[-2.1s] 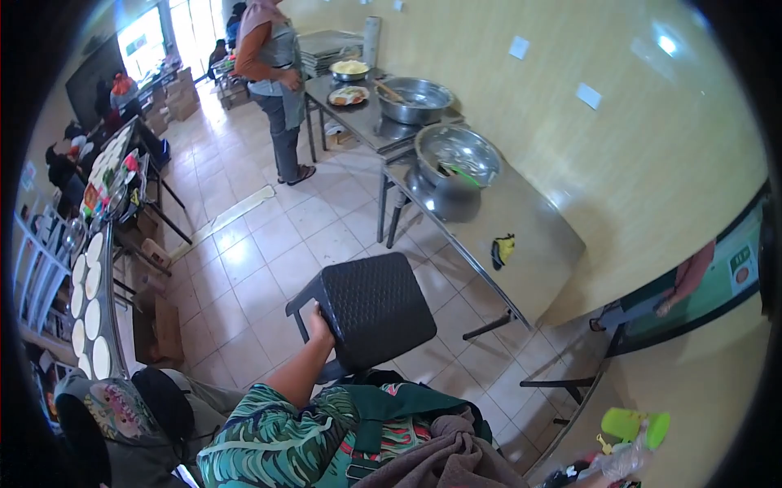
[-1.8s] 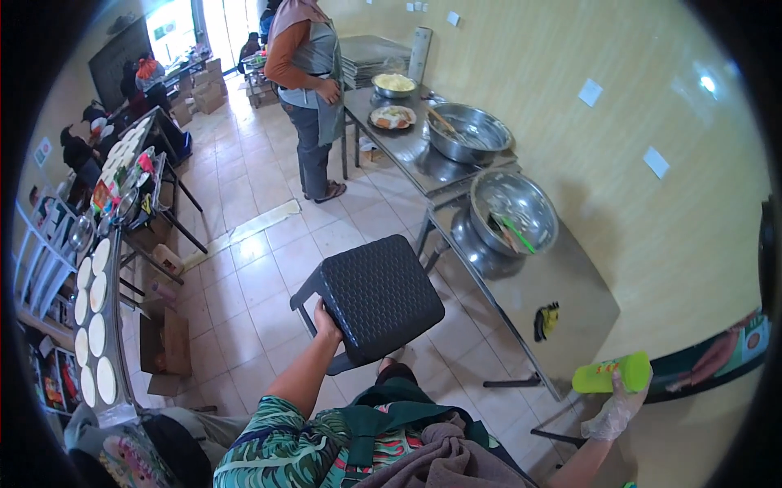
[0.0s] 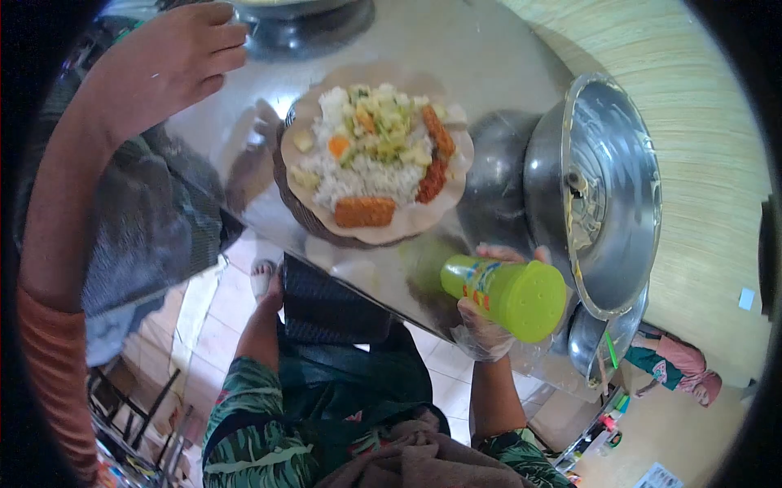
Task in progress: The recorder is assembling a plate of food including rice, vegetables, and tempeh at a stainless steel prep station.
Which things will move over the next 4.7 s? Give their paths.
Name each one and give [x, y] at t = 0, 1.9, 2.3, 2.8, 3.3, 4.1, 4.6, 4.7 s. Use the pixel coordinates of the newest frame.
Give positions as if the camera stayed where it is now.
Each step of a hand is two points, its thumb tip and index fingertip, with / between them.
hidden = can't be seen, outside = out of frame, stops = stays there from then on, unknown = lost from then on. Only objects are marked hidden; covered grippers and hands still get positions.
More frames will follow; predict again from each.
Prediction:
green plastic tumbler: [486, 288] [409, 427] [460, 429] [400, 431] [448, 429] outside outside outside
round green tumbler lid: [534, 301] [456, 415] [482, 425] [457, 422] outside outside outside outside
left hand: [239, 81]/[244, 66] [438, 457]/[503, 452] [473, 461]/[515, 463] [457, 463]/[481, 457] outside unknown
right hand: [462, 305]/[529, 254] [408, 413]/[437, 345] [394, 390]/[431, 362] [391, 388]/[430, 372] [384, 441]/[460, 405] [392, 482]/[434, 423] [389, 469]/[436, 417] [387, 472]/[436, 421]

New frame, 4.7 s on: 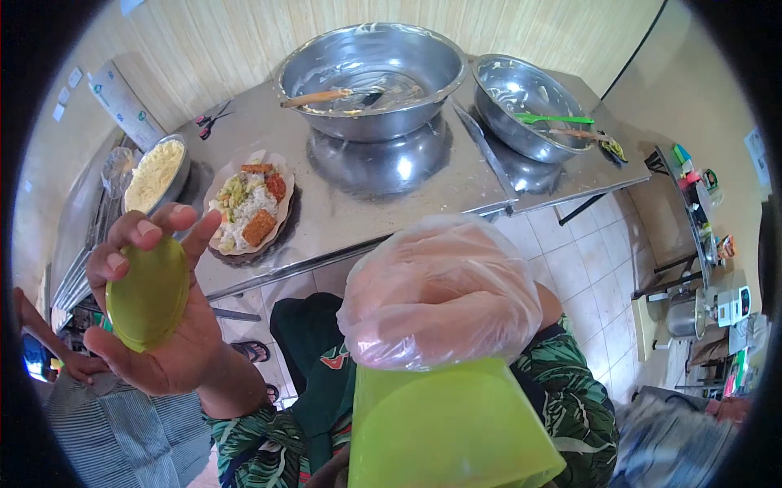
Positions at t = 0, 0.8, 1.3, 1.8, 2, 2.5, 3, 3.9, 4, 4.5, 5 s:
green plastic tumbler: [445, 427] [424, 320] [431, 265] [409, 301] [401, 314] [424, 297] [400, 236] [315, 321] [309, 317] [301, 315] [290, 302]
round green tumbler lid: [147, 293] [308, 299] [441, 242] [449, 270] [451, 279] [446, 271] [400, 209] [334, 361] [332, 363] [315, 353] [301, 344]
paper-lined plate of rice, vegetables and tempeh: [248, 206] [248, 206] [248, 206] [248, 206] [248, 206] [248, 206] [248, 206] [253, 204] [255, 204] [289, 214] [325, 208]
left hand: [91, 357]/[112, 265] [365, 433]/[390, 224] [453, 261]/[472, 207] [477, 267]/[483, 248] [452, 301]/[459, 279] [446, 289]/[473, 255] [422, 251]/[398, 175] [264, 209]/[266, 207] [266, 207]/[265, 206] [274, 197]/[274, 199] [331, 208]/[328, 208]
right hand: [383, 351]/[360, 264] [361, 348]/[340, 248] [384, 288]/[382, 226] [363, 307]/[351, 260] [373, 304]/[361, 257] [403, 285]/[400, 234] [386, 268]/[382, 201] [298, 211]/[303, 207] [303, 210]/[310, 203] [338, 194]/[338, 186] [374, 174]/[383, 159]

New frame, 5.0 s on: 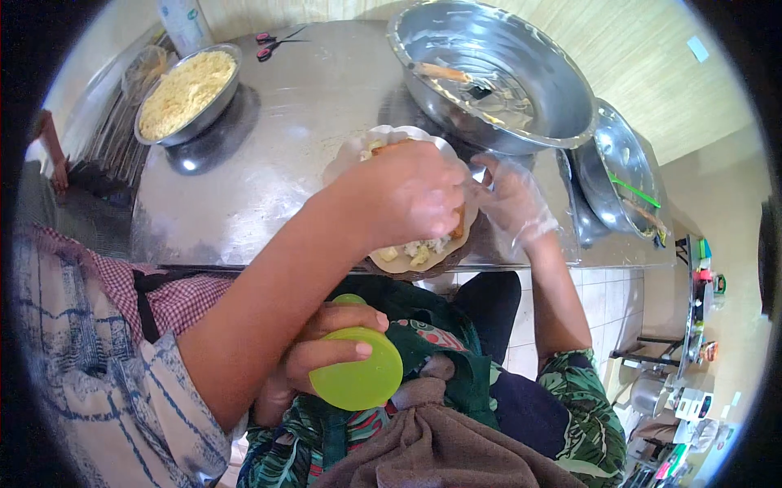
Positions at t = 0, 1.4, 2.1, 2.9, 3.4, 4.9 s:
green plastic tumbler: [349, 315] [321, 355] [221, 291] [300, 119] [321, 110] [320, 95]
round green tumbler lid: [356, 368] hidden [177, 310] [267, 74] [312, 63] [313, 56]
left hand: [430, 216]/[429, 216] [412, 213]/[405, 212] [366, 167]/[365, 154] [306, 69]/[254, 58] [344, 70]/[297, 42] [360, 258]/[370, 252]
right hand: [469, 181]/[479, 166] [409, 152]/[394, 141] [436, 217]/[432, 214] [433, 224]/[436, 196] [445, 200]/[439, 174] [449, 215]/[444, 198]

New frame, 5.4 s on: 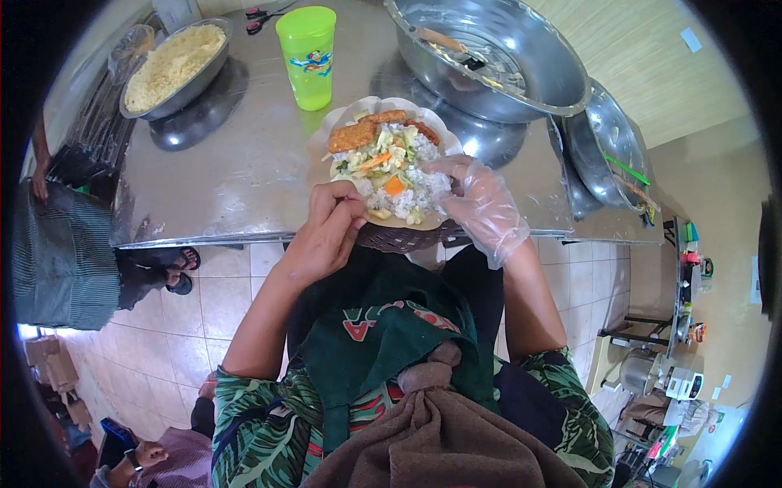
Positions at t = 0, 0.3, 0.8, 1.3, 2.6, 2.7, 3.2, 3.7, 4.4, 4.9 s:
left hand: [358, 221]/[362, 212] [359, 226]/[362, 218] [381, 247]/[383, 231] [363, 245]/[374, 232] [377, 241]/[376, 235] [378, 245]/[377, 235] [346, 243]/[328, 211] [366, 245]/[350, 235] [354, 253]/[329, 232] [218, 108]/[210, 116]
right hand: [444, 197]/[433, 170] [442, 204]/[432, 171] [443, 194]/[437, 170] [449, 191]/[444, 166] [434, 233]/[437, 217] [453, 215]/[455, 197] [447, 191]/[433, 172] [442, 165]/[434, 140] [438, 192]/[432, 170] [446, 176]/[437, 149]

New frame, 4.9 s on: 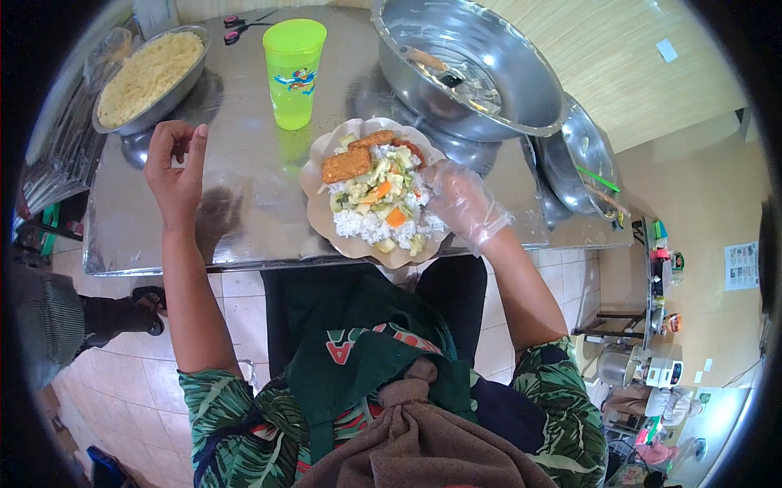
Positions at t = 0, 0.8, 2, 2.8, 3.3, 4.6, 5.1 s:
left hand: [199, 128]/[191, 136] [208, 131]/[197, 141] [260, 176]/[253, 167] [230, 187]/[224, 191] stops
right hand: [430, 198]/[420, 171] [439, 197]/[435, 178] [445, 205]/[444, 193] [384, 189]/[375, 178] [454, 176]/[446, 160] [436, 197]/[432, 192] [417, 194]/[412, 177]

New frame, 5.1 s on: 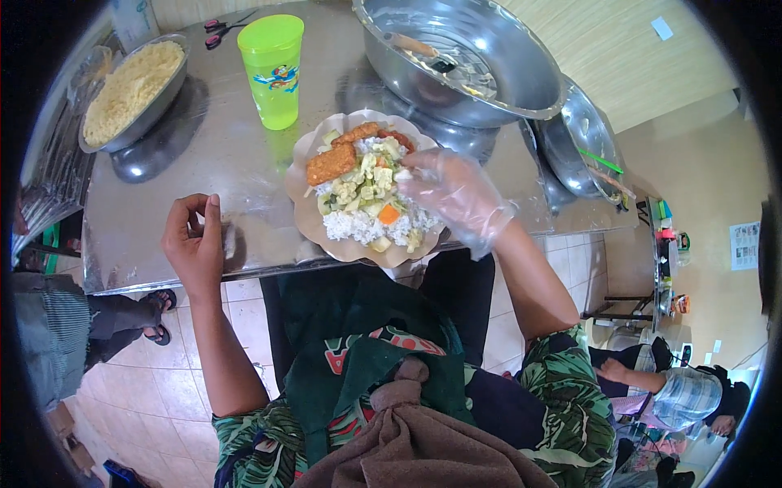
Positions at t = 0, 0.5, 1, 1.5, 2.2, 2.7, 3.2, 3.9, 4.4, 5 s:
handful of rice and vegetables: hidden [416, 190] [426, 168] [423, 149] hidden hidden hidden hidden hidden hidden
left hand: [213, 198]/[209, 204] [212, 198]/[208, 205] [206, 206]/[205, 213] [196, 222]/[194, 236] [194, 235]/[188, 250] [193, 235]/[190, 243] [188, 234]/[186, 239] [192, 231]/[189, 236] [184, 239]/[183, 243] [199, 215]/[198, 224]
right hand: [411, 188]/[405, 169] [422, 199]/[404, 172] [428, 170]/[415, 158] [448, 141]/[398, 139] [449, 126]/[417, 113] [425, 192]/[400, 176] [447, 206]/[424, 178] [425, 216]/[413, 177] [439, 196]/[420, 170] [414, 172]/[403, 148]

